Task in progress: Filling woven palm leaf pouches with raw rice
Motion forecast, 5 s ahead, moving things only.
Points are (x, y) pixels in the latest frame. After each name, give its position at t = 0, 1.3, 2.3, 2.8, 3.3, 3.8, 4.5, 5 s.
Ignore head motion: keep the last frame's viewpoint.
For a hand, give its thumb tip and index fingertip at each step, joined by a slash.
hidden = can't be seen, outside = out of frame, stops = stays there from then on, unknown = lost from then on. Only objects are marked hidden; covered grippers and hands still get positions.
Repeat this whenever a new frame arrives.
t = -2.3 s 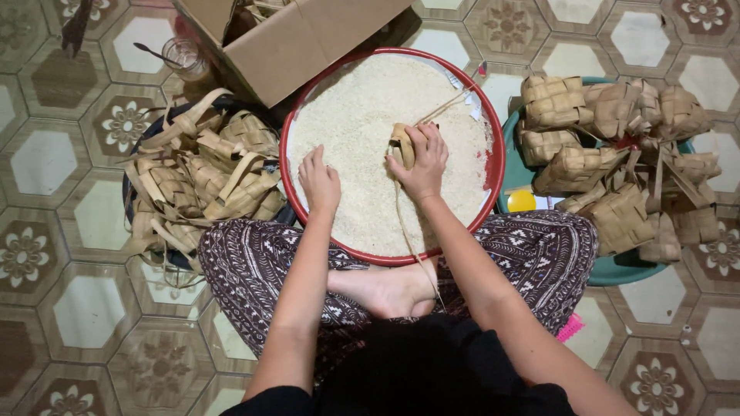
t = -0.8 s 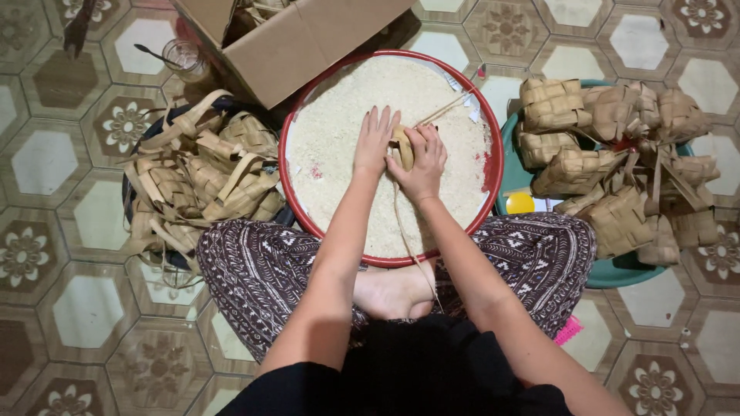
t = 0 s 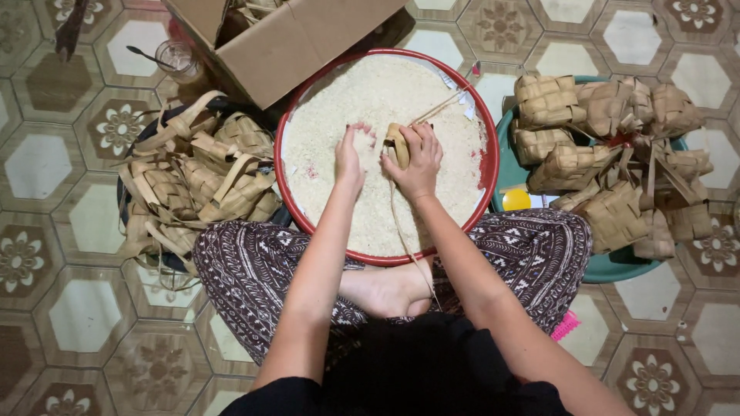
woven palm leaf pouch: (406, 147) (406, 147) (413, 155) (413, 155) (418, 143) (416, 142) (426, 147) (420, 151)
left hand: (352, 135)/(361, 134) (334, 134)/(347, 130) (381, 136)/(375, 114) (380, 143)/(371, 119) stops
right hand: (380, 156)/(400, 128) (380, 157)/(400, 130) (349, 174)/(360, 144) (337, 192)/(340, 190) (388, 160)/(397, 127) (389, 160)/(396, 124) (406, 149)/(423, 125) (394, 149)/(409, 125)

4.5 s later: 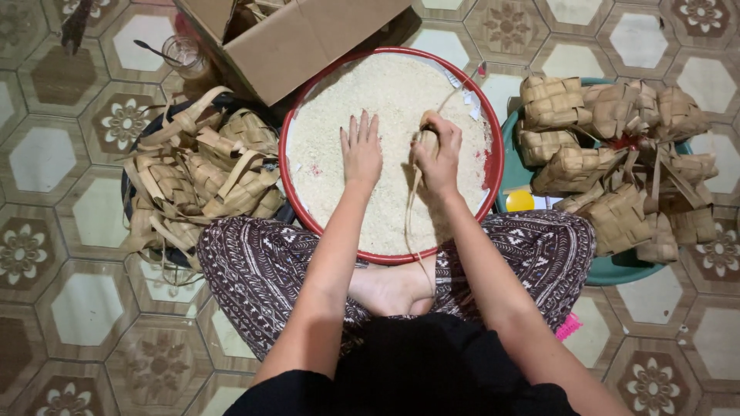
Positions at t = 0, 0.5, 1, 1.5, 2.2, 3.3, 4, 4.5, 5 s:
woven palm leaf pouch: (430, 143) (424, 147) (414, 149) stops
left hand: (379, 140)/(375, 117) (379, 140)/(376, 117) (378, 140)/(377, 117) (358, 121)/(376, 132) (386, 89)/(401, 91) (365, 88)/(383, 111) (353, 138)/(361, 128) (382, 102)/(403, 111) (375, 126)/(375, 128)
right hand: (410, 145)/(427, 121) (398, 145)/(414, 121) (387, 162)/(404, 133) stops

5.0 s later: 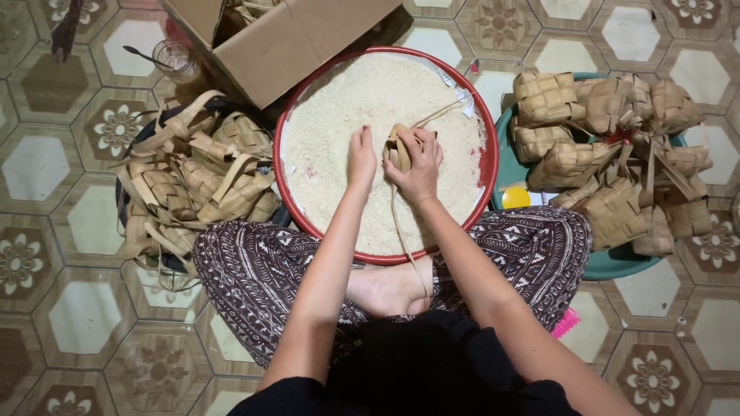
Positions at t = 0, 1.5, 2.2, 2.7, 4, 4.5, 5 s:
left hand: (368, 127)/(369, 130) (352, 142)/(362, 135) (379, 95)/(401, 106) (368, 136)/(373, 137) (375, 176)/(364, 154) (380, 177)/(371, 154) (383, 180)/(375, 156)

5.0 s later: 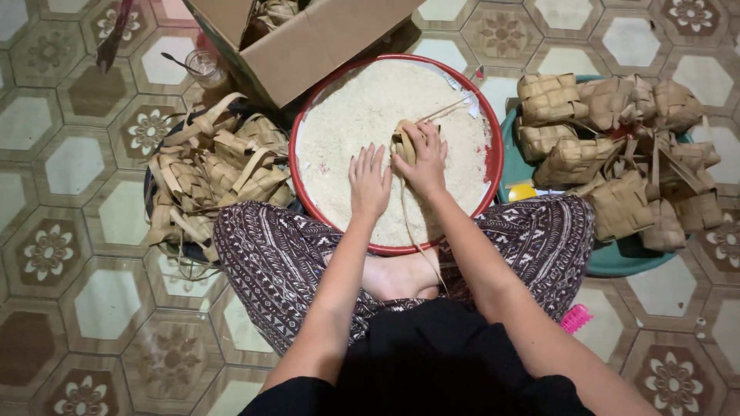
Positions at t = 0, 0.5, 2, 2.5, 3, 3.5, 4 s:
left hand: (391, 169)/(384, 147) (392, 168)/(385, 147) (395, 167)/(388, 141) (389, 144)/(381, 120) (388, 144)/(386, 121) (382, 135)/(384, 108) (378, 121)/(372, 118)

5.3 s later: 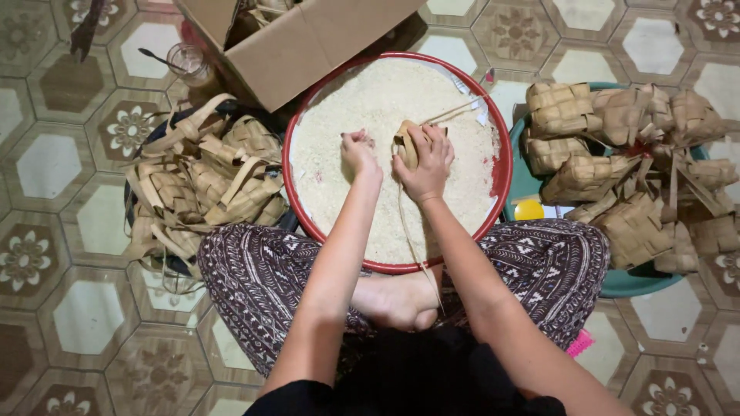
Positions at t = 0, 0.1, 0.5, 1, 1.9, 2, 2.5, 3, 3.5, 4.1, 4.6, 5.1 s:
woven palm leaf pouch: (417, 144) (418, 145) (420, 144) (418, 145) (422, 144) (421, 145) (421, 145) (422, 145) (421, 146) (419, 144) (421, 144) (434, 151)
left hand: (341, 139)/(360, 139) (344, 128)/(363, 133) (385, 81)/(407, 101) (377, 127)/(378, 129) (388, 85)/(408, 108) (382, 95)/(400, 109) (356, 140)/(370, 132) (376, 90)/(402, 110) (349, 154)/(343, 148) (339, 156)/(342, 149) (351, 117)/(374, 125) (408, 128)/(409, 116)
right hand: (392, 156)/(410, 129) (392, 155)/(410, 128) (393, 155)/(411, 129) (394, 154)/(409, 129) (396, 156)/(412, 129) (395, 156)/(412, 129) (395, 155)/(412, 128) (396, 156)/(413, 129) (396, 156)/(413, 129) (394, 155)/(412, 128) (397, 155)/(413, 129) (411, 159)/(422, 135)

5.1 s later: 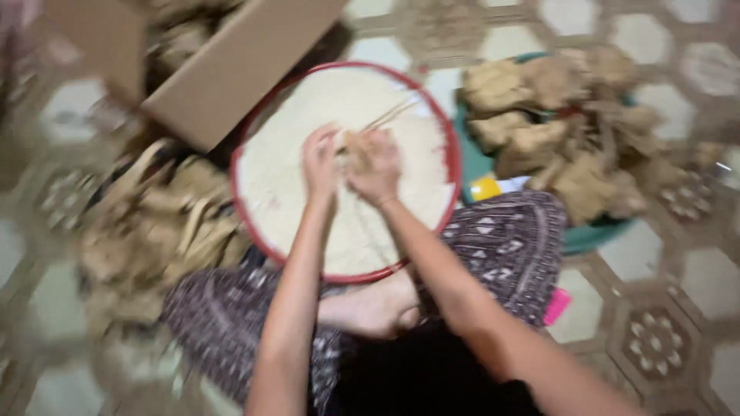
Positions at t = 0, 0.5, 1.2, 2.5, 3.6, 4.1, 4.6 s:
woven palm leaf pouch: (365, 155) (363, 151) (347, 158) (343, 156) (343, 153) (356, 154) (349, 154)
left hand: (333, 139)/(332, 128) (334, 174)/(323, 162) (317, 181)/(308, 168) (278, 170)/(278, 162) (277, 173)/(289, 166) stops
right hand: (346, 168)/(349, 142) (333, 169)/(342, 137) (318, 174)/(326, 143) (323, 173)/(332, 143) (323, 163)/(333, 132) (340, 156)/(352, 125) (324, 163)/(341, 130)

